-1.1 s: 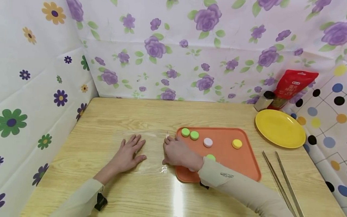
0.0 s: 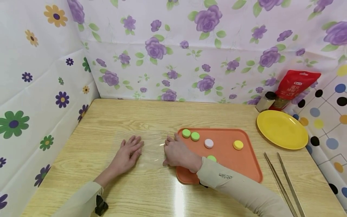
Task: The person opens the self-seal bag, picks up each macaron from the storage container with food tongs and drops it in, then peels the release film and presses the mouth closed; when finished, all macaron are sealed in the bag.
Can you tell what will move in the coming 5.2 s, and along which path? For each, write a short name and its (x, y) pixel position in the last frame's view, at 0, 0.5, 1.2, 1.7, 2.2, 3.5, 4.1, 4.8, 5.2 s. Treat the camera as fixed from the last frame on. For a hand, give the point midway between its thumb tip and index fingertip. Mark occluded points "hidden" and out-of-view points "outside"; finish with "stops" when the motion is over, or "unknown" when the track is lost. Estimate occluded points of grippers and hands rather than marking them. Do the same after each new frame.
metal food tongs: (285, 186) (285, 186) (285, 186) (289, 191) (285, 179) (272, 164) (246, 155) (196, 149) (176, 148)
yellow macaron: (238, 145) (238, 145) (238, 145) (238, 145) (238, 145) (237, 145) (211, 141) (164, 147) (145, 150)
right hand: (162, 154) (162, 154) (229, 150) (280, 180) (276, 173) (258, 158) (233, 150) (187, 147) (170, 147)

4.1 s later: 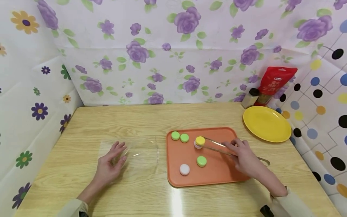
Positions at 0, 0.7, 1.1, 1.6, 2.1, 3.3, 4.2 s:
metal food tongs: (233, 153) (184, 151) (164, 152) (152, 156) (148, 157) (227, 149) (229, 148)
yellow macaron: (200, 141) (153, 152) (134, 157) (125, 163) hidden hidden hidden
right hand: (222, 149) (177, 149) (159, 151) (147, 155) (145, 157) (217, 147) (220, 146)

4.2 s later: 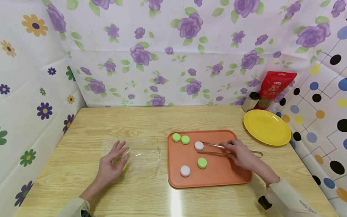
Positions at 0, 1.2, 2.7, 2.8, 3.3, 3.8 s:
metal food tongs: (229, 150) (224, 148) (161, 152) (159, 152) (153, 153) (157, 152)
pale lilac macaron: (199, 146) (194, 145) (131, 154) (129, 154) (125, 155) (124, 155)
right hand: (220, 148) (215, 147) (156, 151) (154, 151) (148, 153) (151, 152)

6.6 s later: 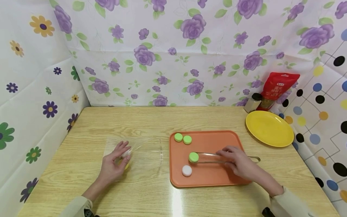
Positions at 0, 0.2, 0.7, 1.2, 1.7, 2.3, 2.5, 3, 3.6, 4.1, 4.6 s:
metal food tongs: (227, 159) (213, 154) (179, 151) (163, 156) (160, 159) (173, 156) (188, 152) (220, 146) (217, 145) stops
green macaron: (194, 157) (181, 154) (148, 157) (133, 166) (131, 171) stops
right hand: (216, 157) (204, 153) (172, 151) (159, 156) (155, 160) (168, 156) (183, 150) (212, 145) (209, 143) stops

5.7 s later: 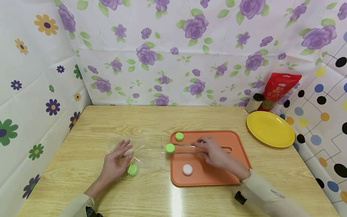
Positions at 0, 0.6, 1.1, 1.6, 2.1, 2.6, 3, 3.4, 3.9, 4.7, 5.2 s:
metal food tongs: (201, 149) (174, 152) (166, 153) (164, 154) (171, 153) (204, 156) (219, 165) (219, 168) (218, 168) (202, 157) (182, 152)
green macaron: (170, 148) (144, 155) (136, 157) stops
pale lilac macaron: (187, 169) (187, 169) (187, 169) (187, 169) (187, 169) (187, 169) (187, 169) (187, 169) (187, 170) (171, 156) (152, 150)
right hand: (192, 147) (167, 151) (159, 153) (158, 154) (166, 152) (197, 154) (211, 164) (211, 166) (210, 166) (192, 156) (173, 151)

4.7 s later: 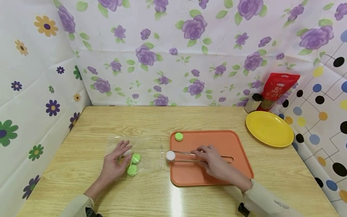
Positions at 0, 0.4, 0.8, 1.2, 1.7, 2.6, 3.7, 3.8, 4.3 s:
metal food tongs: (202, 157) (182, 152) (171, 151) (167, 151) (164, 152) (192, 150) (208, 142) stops
pale lilac macaron: (170, 156) (151, 150) (142, 148) (138, 147) stops
right hand: (192, 156) (173, 151) (164, 149) (159, 149) (157, 150) (184, 148) (200, 141) stops

